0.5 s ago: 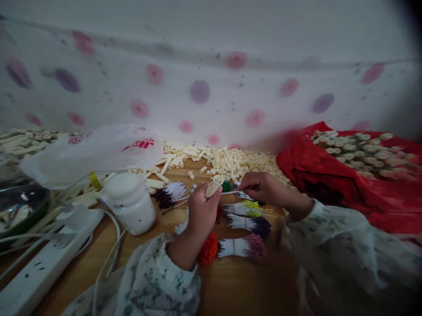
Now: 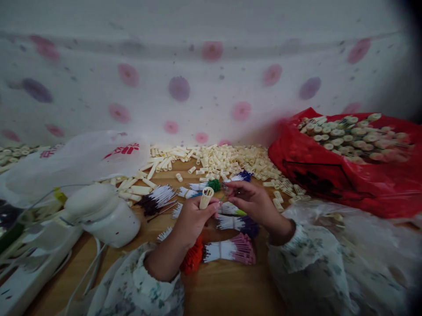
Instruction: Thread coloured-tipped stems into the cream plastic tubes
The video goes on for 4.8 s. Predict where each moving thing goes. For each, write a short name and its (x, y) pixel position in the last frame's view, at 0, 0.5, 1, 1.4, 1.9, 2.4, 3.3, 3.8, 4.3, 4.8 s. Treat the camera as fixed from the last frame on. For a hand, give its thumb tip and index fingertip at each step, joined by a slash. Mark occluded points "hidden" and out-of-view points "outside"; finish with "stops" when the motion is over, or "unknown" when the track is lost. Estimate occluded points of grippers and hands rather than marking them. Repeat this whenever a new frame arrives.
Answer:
cream slotted plastic tube: (206, 198) (210, 206) (207, 210) (211, 214) (212, 213) (220, 206) (222, 203) (179, 185) (197, 186) (201, 190)
green-tipped stem: (223, 190) (223, 199) (230, 207) (242, 219) (241, 213) (231, 205) (224, 203) hidden hidden hidden
left hand: (221, 203)/(219, 202) (217, 206)/(219, 203) (219, 203)/(221, 203) (222, 206)/(223, 206) (222, 208)/(221, 205) (223, 216)/(223, 197) (222, 206)/(218, 198) (190, 183)/(188, 187) (191, 194)/(197, 193) (197, 194)/(202, 194)

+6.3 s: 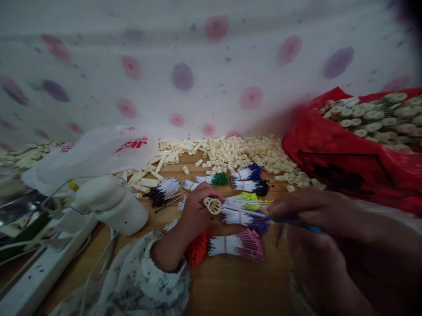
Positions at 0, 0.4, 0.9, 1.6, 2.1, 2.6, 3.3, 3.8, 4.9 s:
cream slotted plastic tube: (212, 205) (215, 210) (216, 204) (226, 199) (224, 193) (197, 177) (175, 195) (202, 188) (210, 193)
light-blue-tipped stem: (227, 212) (236, 216) (226, 204) (230, 199) (227, 193) hidden hidden hidden hidden
left hand: (223, 199)/(222, 206) (223, 204)/(222, 209) (218, 201)/(218, 203) (224, 200)/(219, 195) (223, 198)/(214, 193) (201, 180)/(203, 186) (195, 189)/(193, 198) (204, 205)/(204, 207) (223, 201)/(221, 204)

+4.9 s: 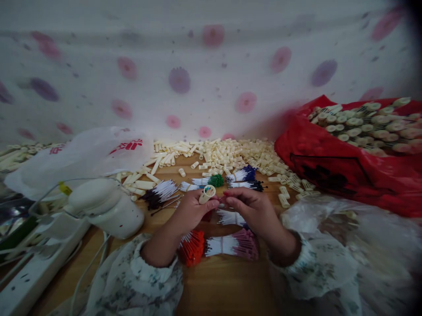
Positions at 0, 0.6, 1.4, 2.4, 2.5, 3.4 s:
cream slotted plastic tube: (207, 194) (208, 202) (213, 206) (220, 196) (220, 197) (197, 183)
dark-red-tipped stem: (221, 200) (224, 204) (231, 211) (223, 196) (223, 198) hidden
left hand: (220, 201)/(218, 205) (216, 197)/(216, 201) (221, 201)/(219, 202) (221, 200)/(215, 191) (221, 200)/(215, 192) (191, 184)/(202, 193)

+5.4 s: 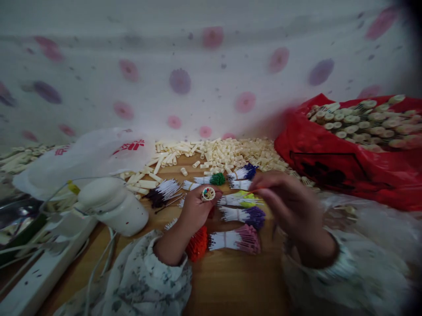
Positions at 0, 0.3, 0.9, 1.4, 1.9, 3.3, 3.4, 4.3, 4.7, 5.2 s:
cream slotted plastic tube: (208, 194) (212, 200) (215, 206) (218, 202) (223, 197) (223, 232) (223, 233) (226, 235) (217, 209) (207, 195)
orange-tipped stem: (243, 192) (257, 215) (238, 215) (231, 205) (225, 198) hidden hidden hidden hidden hidden
pink-tipped stem: hidden hidden hidden hidden hidden hidden hidden (291, 221) (229, 188) (226, 193)
left hand: (221, 194)/(221, 196) (223, 195)/(222, 199) (226, 200)/(225, 204) (229, 204)/(224, 195) (220, 202)/(220, 190) (232, 259)/(230, 259) (231, 261)/(232, 262) (235, 263)/(230, 260) (217, 195)/(224, 190) (224, 197)/(224, 202)
right hand: (261, 194)/(259, 193) (282, 229)/(278, 231) (250, 228)/(241, 231) (240, 209)/(235, 207) (238, 199)/(236, 200) (247, 237)/(243, 240) (245, 236)/(244, 238) (312, 207)/(311, 209) (237, 190)/(233, 192) (232, 193)/(228, 187)

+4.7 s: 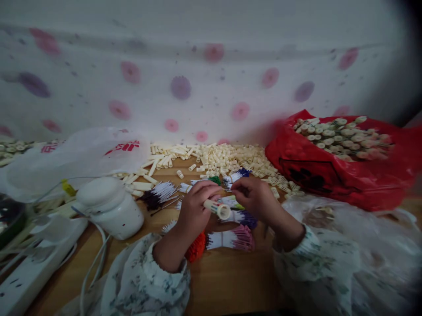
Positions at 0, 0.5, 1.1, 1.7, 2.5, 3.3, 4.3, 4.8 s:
cream slotted plastic tube: (218, 209) (207, 197) (205, 196) (211, 197) (219, 203) (223, 191) (231, 227) (232, 232)
pink-tipped stem: (228, 190) (226, 194) (228, 201) (261, 187) (237, 199) (226, 191) hidden hidden
left hand: (217, 196)/(224, 192) (224, 198)/(223, 204) (227, 203)/(227, 211) (223, 196)/(222, 191) (225, 199)/(224, 198) (221, 196)/(218, 190) (229, 218)/(236, 220) (235, 226)/(240, 226)
right hand: (235, 192)/(232, 194) (231, 194)/(228, 188) (232, 198)/(227, 192) (288, 188)/(291, 185) (241, 203)/(236, 199) (239, 194)/(233, 194) (250, 211)/(248, 214) (264, 205)/(264, 209)

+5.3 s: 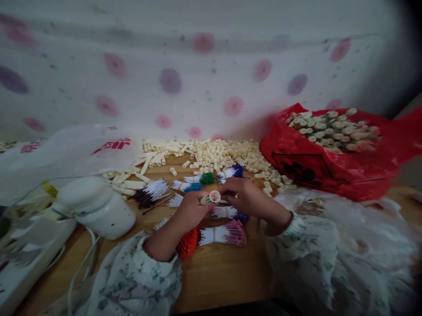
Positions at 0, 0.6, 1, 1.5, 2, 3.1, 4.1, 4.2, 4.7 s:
cream slotted plastic tube: (210, 197) (200, 197) (205, 200) (208, 204) (215, 194) (210, 191) (203, 189) (199, 189) (188, 187)
yellow-tipped stem: hidden hidden hidden hidden hidden hidden (220, 186) (216, 189) (214, 194)
left hand: (219, 202)/(216, 209) (220, 201)/(219, 209) (214, 194)/(212, 199) (219, 199)/(215, 203) (213, 195)/(214, 190) (213, 194)/(209, 197) (218, 193)/(217, 191) (217, 192)/(216, 192) (212, 187)/(209, 190)

